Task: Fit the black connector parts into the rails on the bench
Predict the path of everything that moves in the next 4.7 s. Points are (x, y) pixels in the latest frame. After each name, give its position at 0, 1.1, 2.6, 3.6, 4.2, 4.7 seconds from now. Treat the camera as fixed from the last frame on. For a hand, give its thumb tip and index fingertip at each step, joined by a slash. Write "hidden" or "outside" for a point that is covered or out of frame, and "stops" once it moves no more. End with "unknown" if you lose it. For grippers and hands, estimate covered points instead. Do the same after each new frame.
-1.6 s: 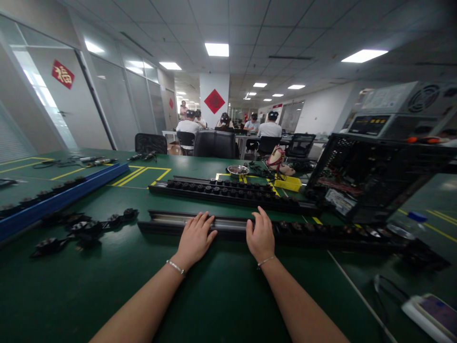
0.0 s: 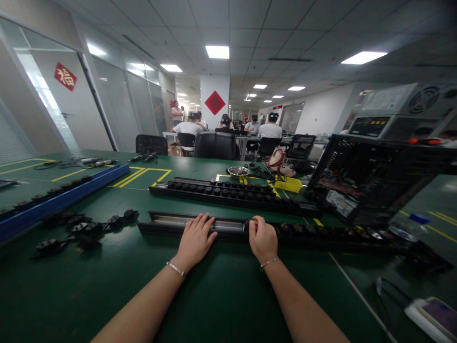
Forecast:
black connector part: (250, 226) (241, 225) (234, 225) (230, 225) stops
right hand: (252, 221)/(253, 220) (244, 225)/(244, 227) (239, 229)/(236, 225) (235, 233)/(232, 224) stops

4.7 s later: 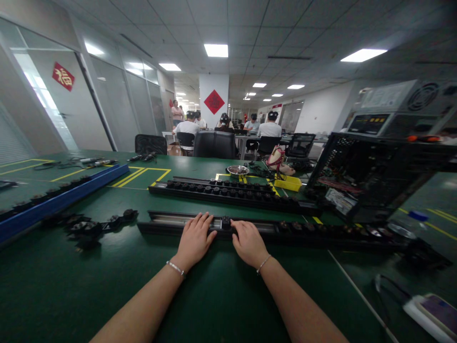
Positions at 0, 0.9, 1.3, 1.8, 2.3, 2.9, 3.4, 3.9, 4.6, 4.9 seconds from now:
black connector part: (226, 224) (224, 223) (222, 223) (218, 222) (216, 222) (215, 222) (213, 221) (210, 220) (205, 220) (202, 219)
left hand: (215, 232)/(214, 217) (216, 238)/(221, 219) (216, 239)/(222, 221) (217, 240)/(223, 221) (217, 239)/(224, 220) (216, 237)/(221, 221) (218, 236)/(219, 222) (218, 234)/(218, 221) (214, 230)/(213, 219) (210, 228)/(211, 218)
right hand: (234, 234)/(229, 225) (231, 238)/(225, 228) (226, 242)/(223, 227) (227, 241)/(222, 225) (228, 240)/(221, 225) (229, 242)/(219, 224) (229, 245)/(218, 226) stops

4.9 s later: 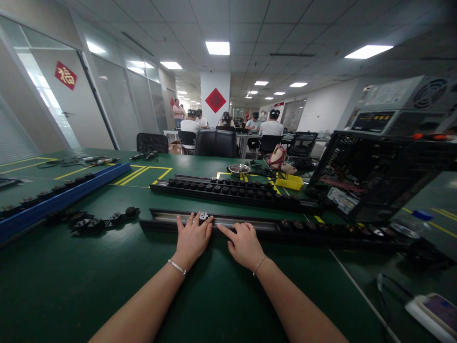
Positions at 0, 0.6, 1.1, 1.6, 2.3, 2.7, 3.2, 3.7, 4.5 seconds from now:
black connector part: (204, 217) (199, 217) (196, 216) (193, 215) (188, 215) (185, 214) (180, 214) (178, 214) (167, 213)
left hand: (211, 226)/(212, 216) (206, 225)/(208, 216) (203, 223)/(205, 216) (199, 221)/(202, 214) (193, 220)/(196, 214) (190, 220)/(193, 214) (186, 216)/(188, 215) (184, 214)/(176, 202) (174, 212)/(167, 210)
right hand: (230, 241)/(219, 226) (234, 235)/(222, 224) (234, 234)/(229, 228) stops

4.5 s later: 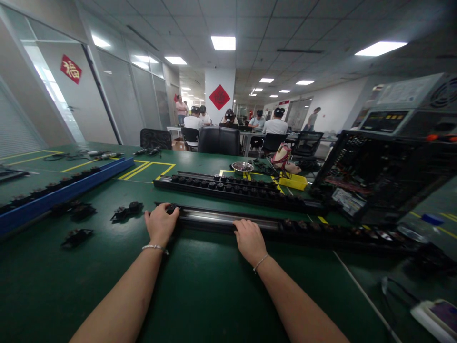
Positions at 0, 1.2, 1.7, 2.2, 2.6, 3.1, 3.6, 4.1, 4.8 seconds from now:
black connector part: (171, 209) (150, 207) (142, 205) (128, 208) (121, 215) (119, 219) stops
black connector part: (288, 225) (288, 225) (288, 225) (288, 225) (288, 225) (286, 224) (284, 223) (282, 222) (276, 221)
left hand: (177, 208)/(171, 206) (156, 205)/(150, 203) (150, 203)/(144, 202) (135, 205)/(127, 206) (133, 216)/(121, 212) (157, 202)/(154, 194) (215, 223)/(214, 211) unknown
right hand: (237, 231)/(233, 226) (237, 231)/(233, 226) (237, 232)/(233, 226) (237, 231)/(233, 225) (243, 223)/(242, 221) (289, 215)/(293, 214) (281, 218)/(286, 224) (275, 218)/(280, 223) (271, 218)/(275, 222)

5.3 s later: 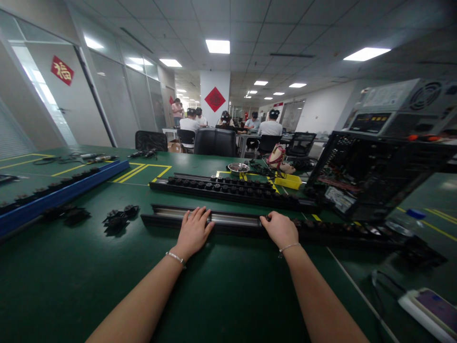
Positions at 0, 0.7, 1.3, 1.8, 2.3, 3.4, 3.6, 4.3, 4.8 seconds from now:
black connector part: (268, 220) (262, 220) (257, 219) (253, 219) (249, 219) (246, 225) (245, 226) (227, 228) (224, 227)
long black rail: (276, 228) (276, 228) (276, 228) (276, 228) (276, 228) (274, 234) (274, 235) stops
left hand: (213, 223)/(211, 211) (213, 223)/(211, 211) (213, 223)/(212, 211) (213, 223)/(211, 211) (213, 223)/(211, 212) (215, 224)/(208, 216) (213, 225)/(210, 217) (224, 232)/(223, 215) (225, 231)/(227, 218)
right hand: (262, 216)/(268, 221) (257, 217)/(262, 220) (255, 220)/(257, 219) (252, 221)/(253, 218) (247, 221)/(248, 216) (244, 227)/(246, 224) (242, 229)/(246, 227) (229, 234)/(229, 228) (228, 235)/(225, 223)

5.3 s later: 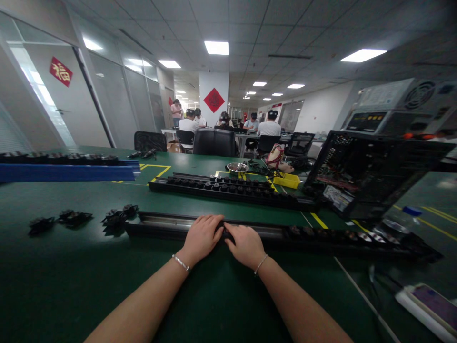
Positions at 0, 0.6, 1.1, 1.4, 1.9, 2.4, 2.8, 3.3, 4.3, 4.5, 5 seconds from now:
black connector part: (221, 225) (215, 225) (215, 226) (214, 225) (213, 225) (210, 222) (211, 222) (211, 223) (202, 221) (200, 222) (197, 220)
left hand: (222, 228)/(224, 218) (214, 227)/(217, 218) (215, 227)/(217, 218) (216, 225)/(215, 214) (215, 226)/(214, 215) (212, 224)/(210, 216) (212, 224)/(210, 216) (212, 224)/(210, 216) (203, 222)/(200, 214) (203, 221)/(199, 214) (200, 221)/(196, 214)
right hand: (226, 240)/(224, 225) (227, 239)/(230, 238) stops

